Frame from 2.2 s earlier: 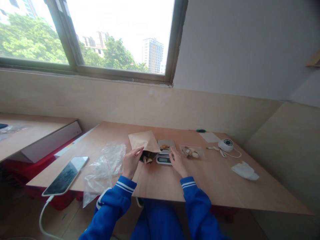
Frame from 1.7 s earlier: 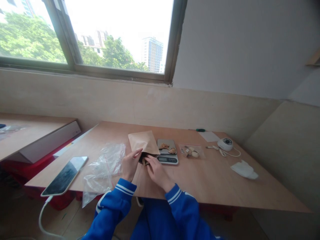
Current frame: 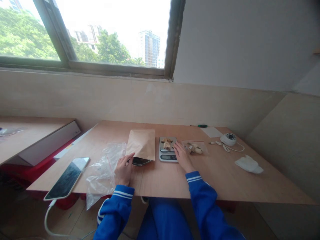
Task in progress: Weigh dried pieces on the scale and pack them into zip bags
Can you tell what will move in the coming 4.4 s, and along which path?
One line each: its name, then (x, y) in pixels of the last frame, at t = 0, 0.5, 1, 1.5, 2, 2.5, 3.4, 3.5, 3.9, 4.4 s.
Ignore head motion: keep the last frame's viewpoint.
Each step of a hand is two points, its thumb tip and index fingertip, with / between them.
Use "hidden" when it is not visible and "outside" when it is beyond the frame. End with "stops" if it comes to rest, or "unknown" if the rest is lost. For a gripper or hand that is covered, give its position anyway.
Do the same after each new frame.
small brown dried slice: hidden hidden hidden (156, 170) (170, 140) hidden hidden hidden hidden hidden
left hand: (133, 158)/(134, 154) (133, 158)/(134, 154) (134, 158)/(135, 155) (133, 158)/(134, 154) (133, 157)/(133, 154) (133, 157)/(134, 154) (127, 158)/(125, 152) (128, 158)/(122, 153) (123, 159)/(119, 153) (133, 152)/(133, 144)
right hand: (176, 149)/(172, 146) (140, 167)/(136, 161) (142, 163)/(139, 161) (158, 173)/(154, 166) (173, 139)/(172, 139) (185, 149)/(181, 149) (185, 150)/(181, 151) (185, 150)/(181, 150) (186, 149)/(182, 150) (158, 161)/(156, 154)

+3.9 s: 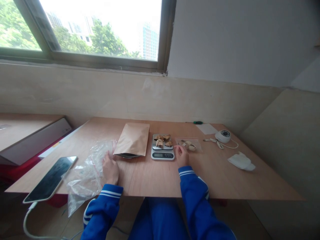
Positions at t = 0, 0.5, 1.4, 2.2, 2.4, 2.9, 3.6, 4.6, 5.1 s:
stack of clear zip bags: (90, 175) (85, 175) (89, 169) (92, 161) (97, 159) stops
clear zip bag with red seal: hidden (121, 139) (171, 175) (188, 179) (184, 178) (164, 169) (156, 161) (154, 164) (155, 164)
left hand: (112, 158)/(109, 151) (121, 151)/(121, 142) (91, 181)/(92, 176) (86, 172)/(81, 163) (107, 154)/(107, 151) (163, 167)/(164, 153) (149, 152)/(148, 157) (147, 153)/(146, 161) (146, 153)/(146, 160)
right hand: (178, 147)/(174, 148) (146, 160)/(145, 152) (175, 174)/(180, 176) (203, 176)/(195, 176) (198, 174)/(191, 173) (165, 162)/(161, 157) (168, 146)/(167, 141) (162, 145)/(160, 140) (166, 146)/(163, 144)

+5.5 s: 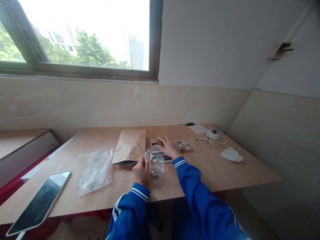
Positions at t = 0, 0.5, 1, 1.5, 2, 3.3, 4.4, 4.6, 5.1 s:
clear zip bag with red seal: (155, 167) (156, 167) (155, 168) (154, 166) (158, 159) (160, 167) (164, 168) stops
bunch of tan dried pieces: (155, 162) (155, 173) (154, 174) (154, 171) (160, 163) (158, 170) (162, 169) stops
dark dried pieces: (157, 142) (161, 144) (155, 159) (156, 172) (164, 160) (167, 170) (173, 169) stops
left hand: (146, 158)/(147, 164) (145, 158)/(147, 164) (145, 158)/(146, 164) (142, 158)/(145, 163) (144, 162)/(147, 160) (145, 158)/(147, 159) (151, 159)/(150, 160) stops
right hand: (159, 146)/(159, 137) (163, 143)/(161, 143) (157, 152)/(156, 152) (160, 150)/(154, 148) (166, 156)/(166, 151) (172, 161)/(167, 161) (179, 158)/(177, 158) stops

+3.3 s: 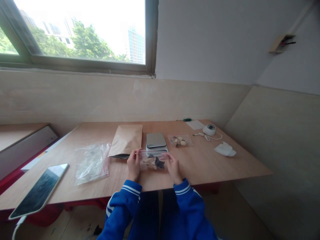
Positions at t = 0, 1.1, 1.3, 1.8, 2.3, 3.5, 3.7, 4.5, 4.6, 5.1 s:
dark dried pieces: (159, 163) (165, 161) (165, 161) (165, 161) (166, 162) (166, 163) stops
left hand: (139, 151)/(141, 153) (145, 152)/(145, 153) (146, 153)/(146, 154) (145, 153)/(146, 153) (146, 153)/(146, 154) (148, 155)/(148, 156) stops
right hand: (165, 155)/(162, 155) (172, 152)/(171, 152) (173, 153)/(171, 153) (174, 152)/(171, 151) (174, 152)/(171, 152) (171, 153)/(169, 153) (168, 154)/(167, 154) (168, 154)/(167, 155) (168, 155)/(166, 155) (165, 156)/(164, 156)

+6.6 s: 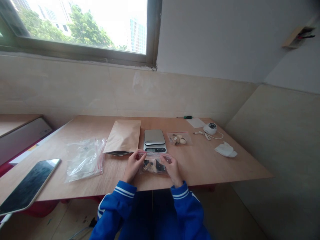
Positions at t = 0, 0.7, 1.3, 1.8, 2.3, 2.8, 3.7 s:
clear zip bag with red seal: (154, 163) (154, 162) (149, 161) (150, 162) (151, 161) (177, 155) (179, 141)
bunch of tan dried pieces: (153, 166) (153, 164) (149, 164) (152, 164) (152, 164) (176, 157) (178, 143)
dark dried pieces: (160, 165) (160, 164) (159, 164) (159, 165) (160, 165) (184, 158) hidden
left hand: (146, 154)/(146, 154) (147, 154)/(147, 153) (145, 154)/(147, 154) (144, 154)/(146, 153) (144, 153)/(146, 151) (144, 152)/(147, 155) (133, 150)/(137, 149)
right hand: (161, 156)/(160, 156) (163, 155)/(164, 151) (150, 153)/(149, 156) (152, 152)/(152, 155) (161, 154)/(157, 156) (183, 146)/(180, 148) (181, 151)/(182, 142)

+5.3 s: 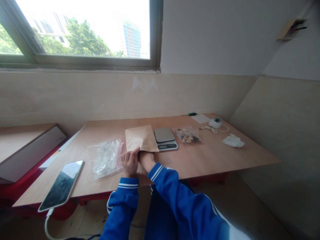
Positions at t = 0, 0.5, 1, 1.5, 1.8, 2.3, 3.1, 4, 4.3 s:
handful of dark and tan dried pieces: hidden hidden (142, 156) (147, 159) (161, 148) (164, 134) stops
right hand: (136, 150)/(128, 147) (143, 155)/(141, 153) (145, 158)/(140, 154) (152, 162)/(145, 157) (165, 152)/(162, 146) (167, 136)/(164, 131) (162, 139)/(162, 134) (168, 140)/(163, 135) (159, 154)/(151, 151)

